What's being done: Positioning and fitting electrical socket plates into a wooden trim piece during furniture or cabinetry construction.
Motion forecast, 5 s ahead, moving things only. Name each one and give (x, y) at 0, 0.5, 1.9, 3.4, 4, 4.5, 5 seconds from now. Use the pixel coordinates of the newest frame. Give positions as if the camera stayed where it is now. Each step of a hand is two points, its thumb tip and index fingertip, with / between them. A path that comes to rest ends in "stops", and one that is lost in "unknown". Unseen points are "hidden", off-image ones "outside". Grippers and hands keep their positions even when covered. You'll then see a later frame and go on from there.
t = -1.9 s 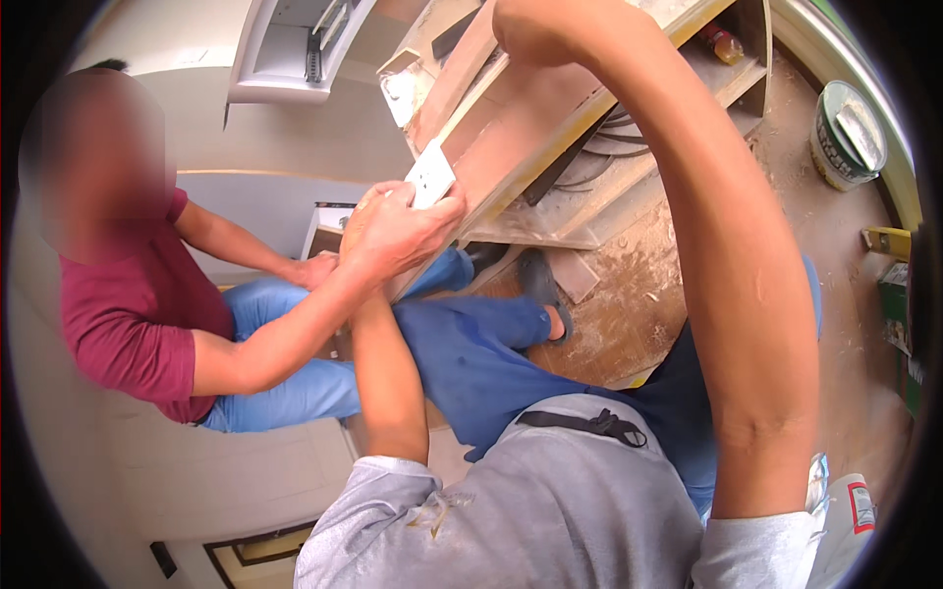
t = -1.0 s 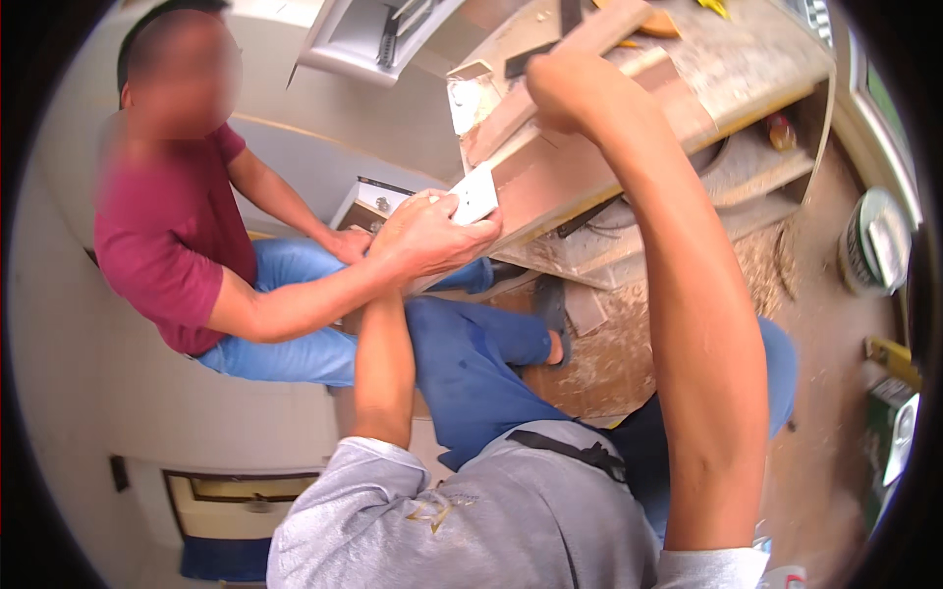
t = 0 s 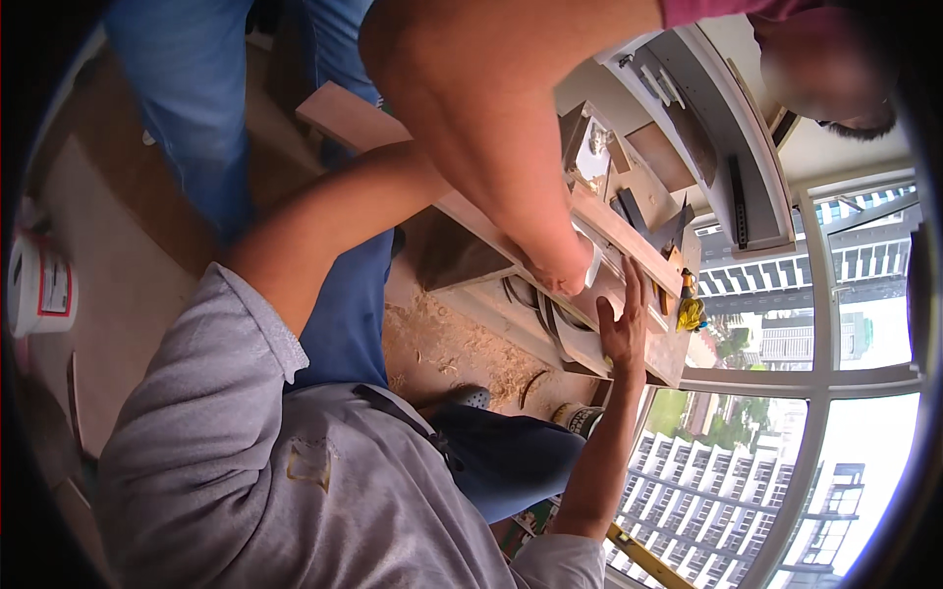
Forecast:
long wooden plank: (479, 218) (488, 240) (518, 202) (492, 215) (499, 217) (504, 218) (507, 221)
left hand: (544, 191)/(535, 187) (488, 225)/(492, 206) (471, 172)/(499, 180) (439, 174)/(455, 149) (437, 184)/(450, 160) (436, 187)/(446, 165) (439, 196)/(447, 175)
right hand: (604, 292)/(625, 253) (613, 273)/(599, 243) (602, 242)/(598, 230) (592, 244)/(577, 221) stops

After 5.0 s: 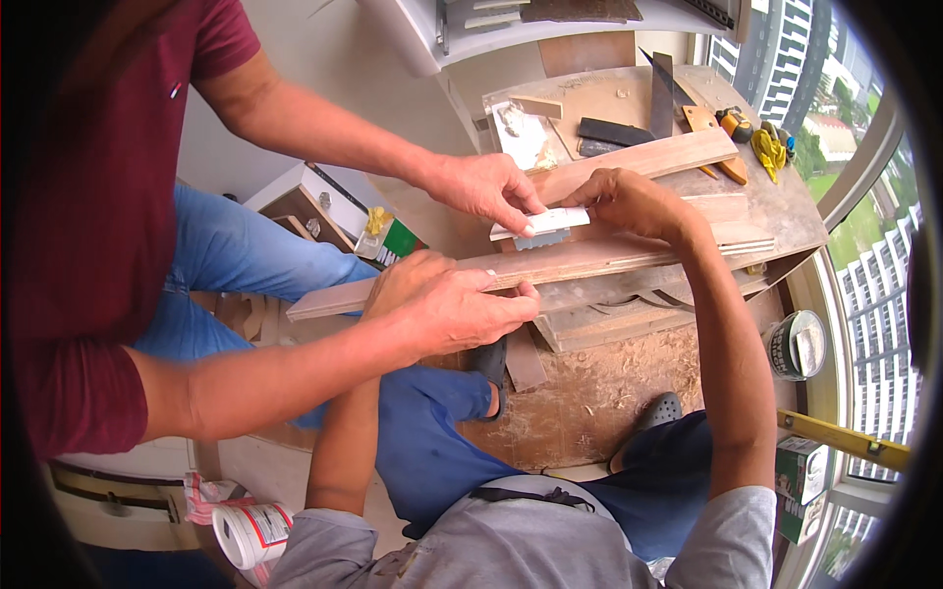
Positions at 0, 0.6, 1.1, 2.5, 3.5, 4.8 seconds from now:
long wooden plank: (516, 269) (512, 288) (573, 291) stops
left hand: (439, 312)/(433, 290) (468, 297)/(455, 274) (464, 280)/(455, 262) (505, 236)/(497, 235) (505, 236)/(496, 240) (450, 224)/(455, 224)
right hand: (596, 212)/(565, 208) (604, 222)/(574, 213) (610, 230)/(581, 218) (605, 231)/(578, 214) (582, 215)/(588, 216) (598, 225)/(600, 225)

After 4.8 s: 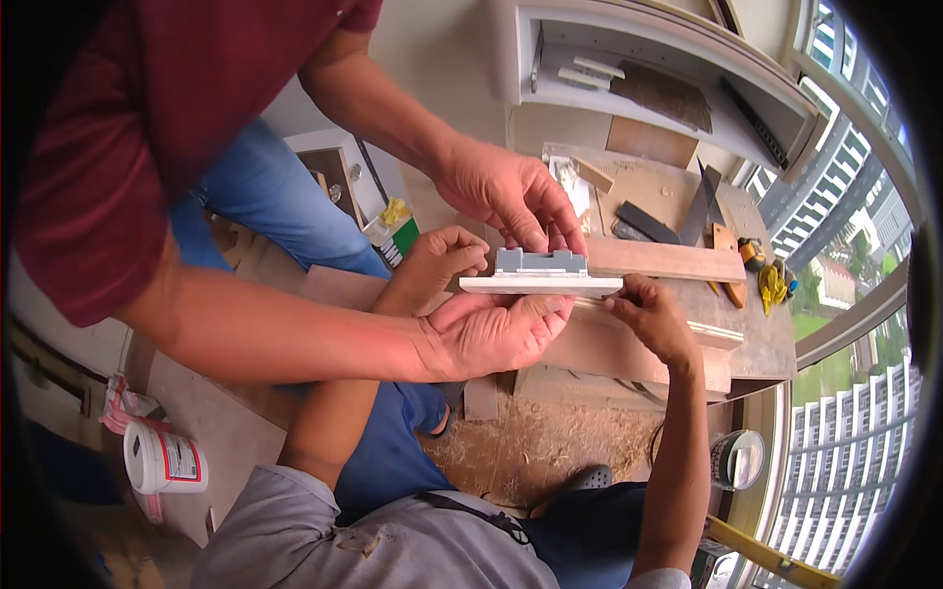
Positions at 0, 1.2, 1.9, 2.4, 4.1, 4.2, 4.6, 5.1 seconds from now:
left hand: (482, 248)/(485, 249) (453, 252)/(449, 248) (451, 258)/(448, 254) (457, 264)/(453, 262) (471, 273)/(465, 241) (473, 273)/(465, 241) (471, 283)/(469, 268) (467, 271)/(462, 268)
right hand: (609, 300)/(610, 301) (610, 295)/(613, 297) (618, 290)/(620, 293) (627, 292)/(628, 292) (637, 295)/(640, 293) (639, 296)/(641, 294) (635, 296)/(636, 297) (629, 290)/(630, 290)

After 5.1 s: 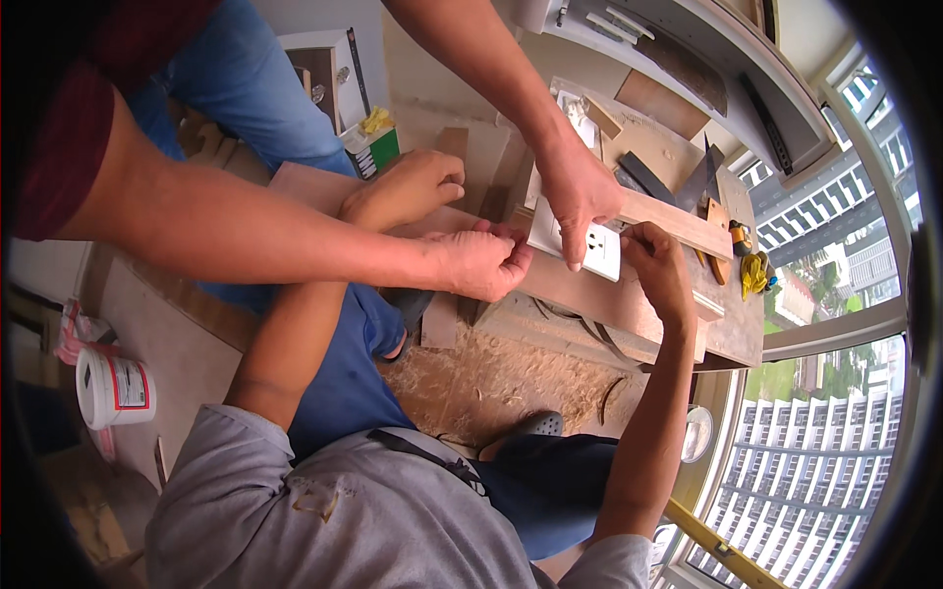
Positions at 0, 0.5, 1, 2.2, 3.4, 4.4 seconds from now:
left hand: (457, 186)/(451, 182) (469, 182)/(467, 176) (489, 246)/(509, 244) (533, 244)/(549, 255) (528, 194)/(523, 197) (466, 188)/(477, 183)
right hand: (625, 239)/(624, 239) (625, 237)/(625, 238) (631, 240)/(631, 242) (623, 232)/(625, 233) (647, 245)/(644, 242) (643, 239)/(642, 236)

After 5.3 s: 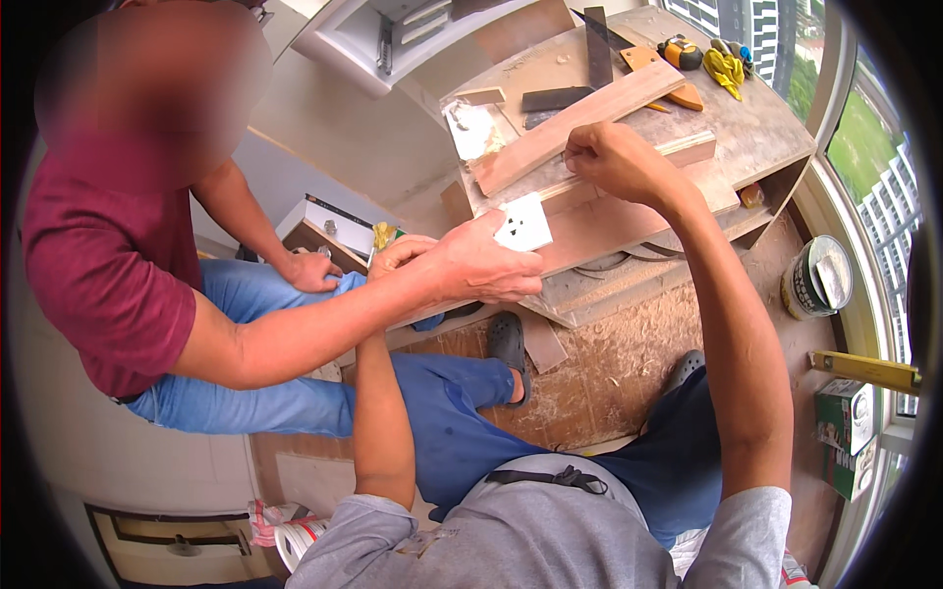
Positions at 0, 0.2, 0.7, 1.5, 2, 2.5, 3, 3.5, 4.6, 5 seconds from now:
left hand: (425, 254)/(429, 245) (424, 254)/(427, 247) (425, 257)/(427, 250) (422, 272)/(422, 257) (432, 269)/(432, 253) (424, 273)/(426, 258) (429, 269)/(432, 254) (424, 268)/(426, 255) (419, 307)/(415, 291) (418, 315)/(405, 300)
right hand: (576, 157)/(578, 154) (573, 155)/(576, 152) (615, 252)/(580, 206) (614, 326)/(590, 259) (640, 368)/(610, 316) (628, 199)/(633, 197) (614, 202)/(619, 199) (565, 196)/(555, 199) (519, 95)/(524, 94) (473, 29)/(477, 31)

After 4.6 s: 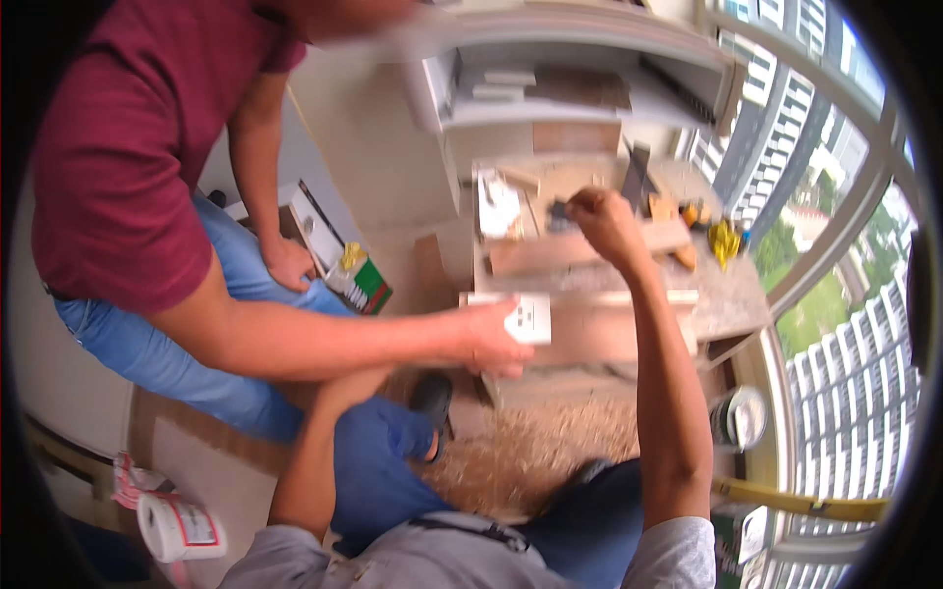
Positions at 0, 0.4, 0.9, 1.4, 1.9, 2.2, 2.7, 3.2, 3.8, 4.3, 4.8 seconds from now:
white electrical socket plate: (508, 78) (508, 78) (508, 78) (508, 78) (538, 76) (525, 115) (536, 389) (541, 339) (506, 313) (499, 314) (516, 333)
left hand: (406, 344)/(405, 326) (403, 350)/(395, 331) (416, 340)/(406, 340) (425, 350)/(417, 333) (415, 337)/(404, 311) (399, 296)/(432, 285) (577, 338)/(624, 333) (566, 324)/(567, 292) (534, 301)/(504, 273) (525, 304)/(490, 279) (545, 333)/(508, 293)
right hand: (586, 209)/(587, 208) (568, 125)/(568, 127) (579, 115)/(580, 116) (578, 83)/(577, 95) (574, 79)/(575, 81) (596, 118)/(591, 121) (636, 321)/(629, 306) (581, 349)/(578, 330) (535, 366)/(531, 345) (536, 360)/(526, 345) (550, 354)/(541, 343)

